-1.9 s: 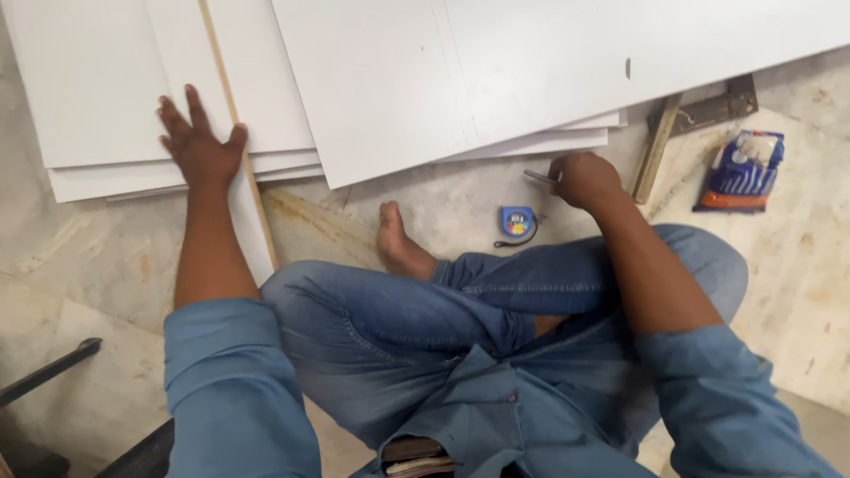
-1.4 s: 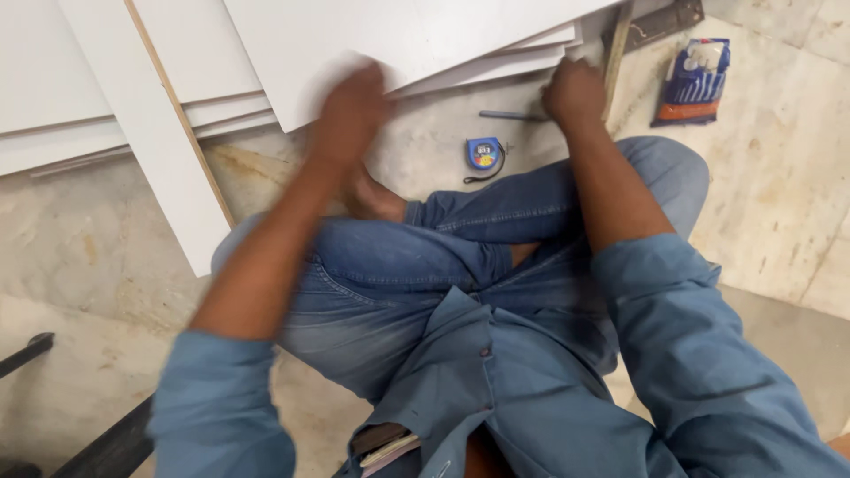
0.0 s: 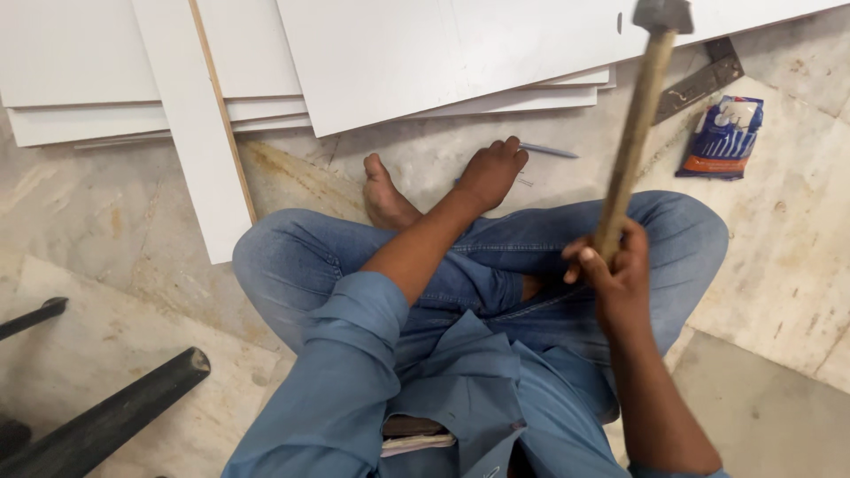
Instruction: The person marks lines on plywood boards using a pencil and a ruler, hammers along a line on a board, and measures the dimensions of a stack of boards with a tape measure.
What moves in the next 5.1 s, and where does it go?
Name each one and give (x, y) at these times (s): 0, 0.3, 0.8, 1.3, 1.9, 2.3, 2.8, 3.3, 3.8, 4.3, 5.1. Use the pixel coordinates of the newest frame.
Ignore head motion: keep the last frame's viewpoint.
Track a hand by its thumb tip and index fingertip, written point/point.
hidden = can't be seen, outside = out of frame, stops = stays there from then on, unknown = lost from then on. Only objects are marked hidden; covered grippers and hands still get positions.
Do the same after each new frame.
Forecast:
wooden-handled hammer: (635, 133) (582, 97) (529, 62) (525, 71) (511, 73) (509, 72) (485, 70) (483, 72) (484, 74) (491, 72) (476, 76)
left hand: (508, 169)/(516, 162) (489, 111)/(489, 102) (439, 43)/(446, 36) (443, 37)/(441, 33) (443, 36)/(439, 29) (441, 36)/(433, 27) (440, 40)/(435, 33) (436, 44)/(430, 43) (434, 46)/(431, 43) (435, 45)/(434, 41) (437, 40)/(433, 31)
right hand: (590, 243)/(598, 221) (567, 185)/(565, 165) (515, 149)/(518, 140) (515, 147)/(516, 138) (509, 146)/(509, 141) (514, 150)/(516, 129) (510, 155)/(515, 104) (510, 157)/(513, 106) stops

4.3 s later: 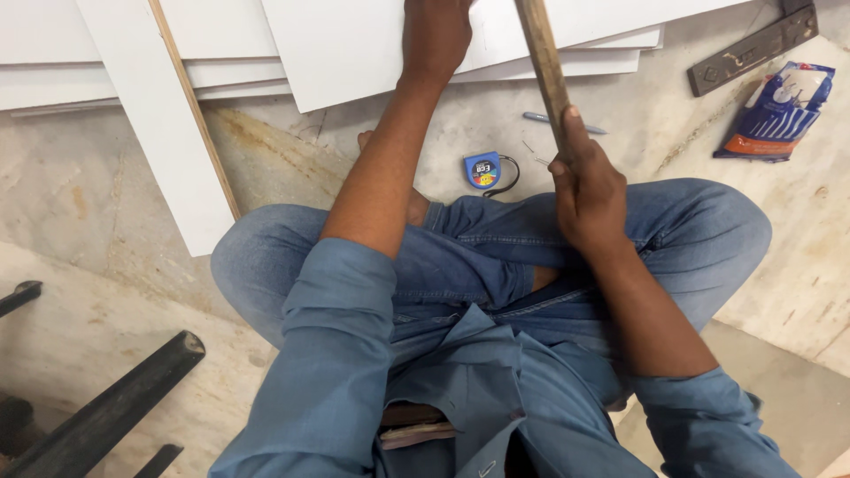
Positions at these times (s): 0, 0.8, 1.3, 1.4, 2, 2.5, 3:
wooden-handled hammer: (545, 56) (523, 58) (528, 54) (521, 66) (561, 49) (605, 54) (605, 42)
left hand: outside outside outside outside (502, 17)/outside (519, 139)/(520, 127) (539, 157)/(543, 149)
right hand: (557, 164)/(572, 110) (553, 165)/(564, 109) (552, 173)/(562, 116) (550, 170)/(558, 113) (571, 147)/(587, 89) (601, 136)/(622, 85) (600, 133)/(624, 81)

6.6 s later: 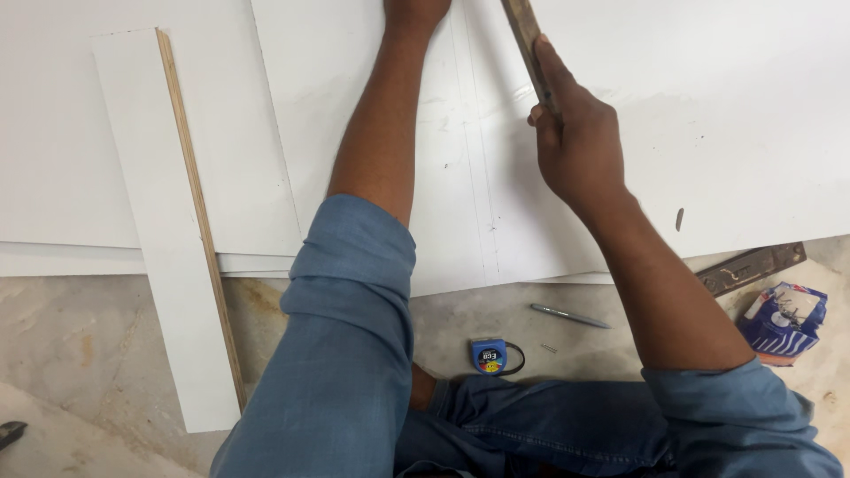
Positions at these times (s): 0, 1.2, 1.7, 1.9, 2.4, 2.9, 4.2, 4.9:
wooden-handled hammer: (527, 40) (526, 40) (511, 38) (514, 38) (632, 212) (710, 323) (825, 409) outside
right hand: (549, 108)/(548, 34) (544, 108)/(549, 34) (537, 116)/(537, 45) (533, 113)/(535, 42) (599, 271)/(591, 251) (607, 277)/(593, 288) (635, 302)/(637, 315) (811, 395)/(834, 372)

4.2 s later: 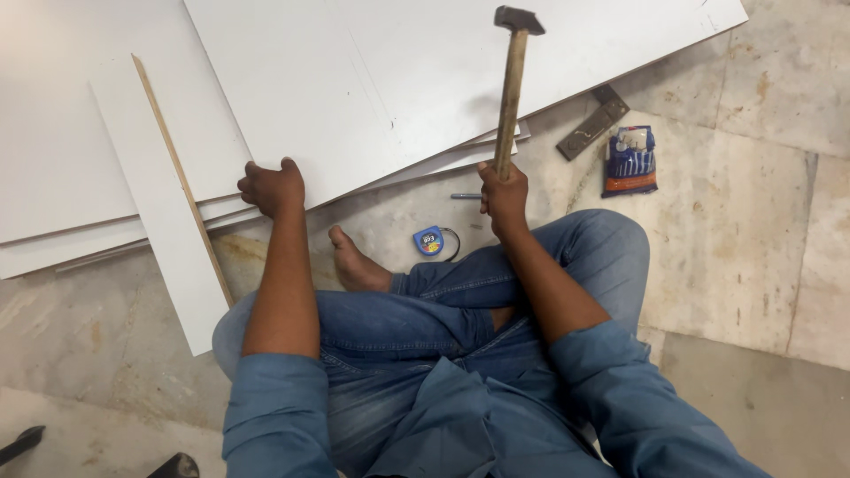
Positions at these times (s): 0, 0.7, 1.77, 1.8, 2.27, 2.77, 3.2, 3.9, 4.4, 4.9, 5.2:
wooden-handled hammer: (510, 100) (611, 165) (545, 214) stops
large white plywood board: (445, 46) (454, 45) outside (484, 0) (577, 33) (646, 30) (760, 42) hidden hidden hidden hidden
blue tape measure: (428, 242) (428, 242) (428, 242) (428, 242) (428, 242) (428, 242) (428, 242) (428, 242) (428, 242) (428, 253) (451, 208)
left hand: (287, 162)/(250, 167) (286, 169)/(272, 181) (336, 153)/(340, 169) (351, 158)/(355, 171) (499, 268)/(517, 233) (466, 278)/(463, 250) (457, 264)/(453, 242) (423, 244)/(414, 211) (377, 228)/(357, 197) (428, 269)/(423, 238) (444, 221)/(445, 176)
right hand: (482, 163)/(489, 175) (625, 198)/(633, 179) (520, 164)/(470, 174) (525, 169)/(470, 173) (617, 224)/(580, 194) (823, 241)/(775, 169) outside (801, 87)/(768, 82) (752, 115)/(738, 113) (476, 232)/(478, 215) (451, 179)/(435, 190)

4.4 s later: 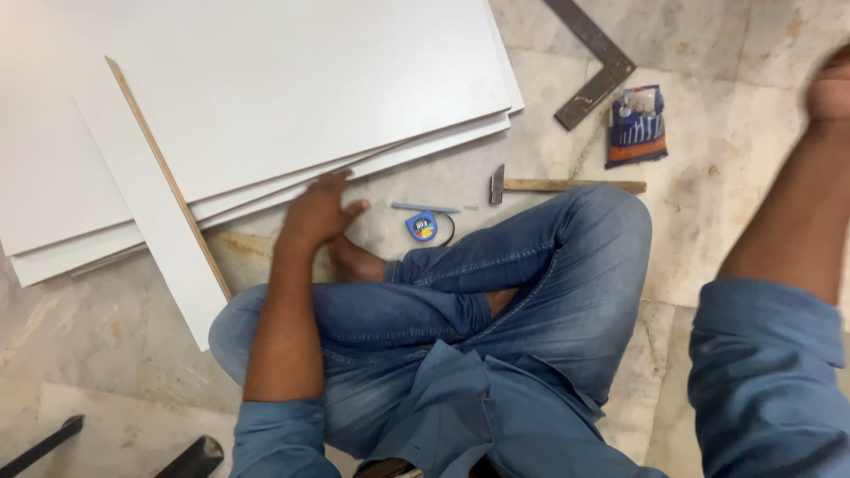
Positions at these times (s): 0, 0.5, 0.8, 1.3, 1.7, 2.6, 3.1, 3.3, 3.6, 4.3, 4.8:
grey-blue pencil: (425, 207) (425, 207) (425, 207) (425, 207) (425, 207) (425, 207) (425, 207) (425, 207) (425, 207) (493, 73) (492, 88)
blue tape measure: (421, 226) (424, 226) (438, 177) (412, 145) (421, 150) (355, 130) (359, 127) stops
left hand: (365, 204)/(344, 173) (426, 243)/(419, 212) (433, 191)/(431, 144) (423, 150)/(413, 132) (441, 151)/(427, 148) (362, 135)/(359, 126) (364, 131)/(363, 128) stops
right hand: (779, 44)/(762, 43) (474, 202)/(475, 183) (439, 147)/(426, 160) (427, 149)/(425, 133) (433, 157)/(438, 147) (493, 92)/(499, 85) (488, 95)/(495, 89) (490, 92)/(497, 84) (425, 189)/(428, 177) (478, 88)/(473, 86) (469, 103)/(466, 101)

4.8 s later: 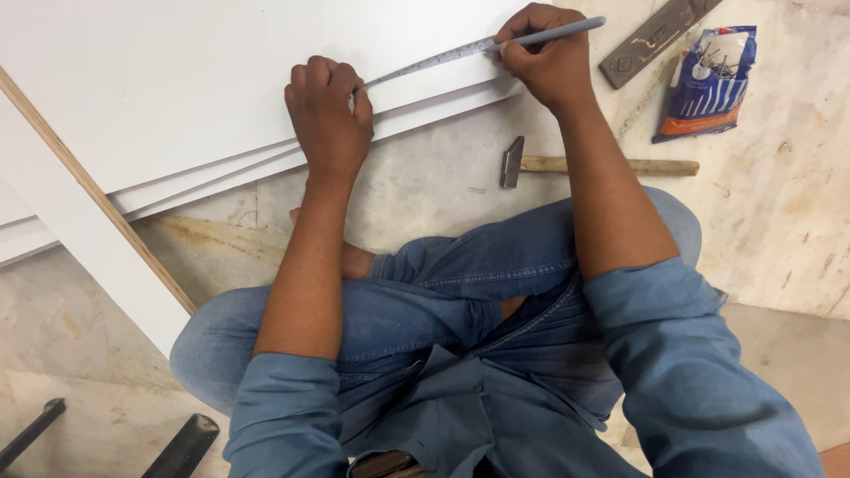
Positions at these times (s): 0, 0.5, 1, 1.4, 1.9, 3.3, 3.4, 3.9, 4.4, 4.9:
grey-blue pencil: (545, 35) (540, 38) (541, 39) (541, 38) (542, 38) (527, 47) stops
right hand: (506, 43)/(503, 40) (504, 44)/(499, 42) (502, 44)/(499, 45) (504, 44)/(499, 46) (506, 46)/(499, 48) (494, 45)/(490, 44) (494, 50)/(490, 48) stops

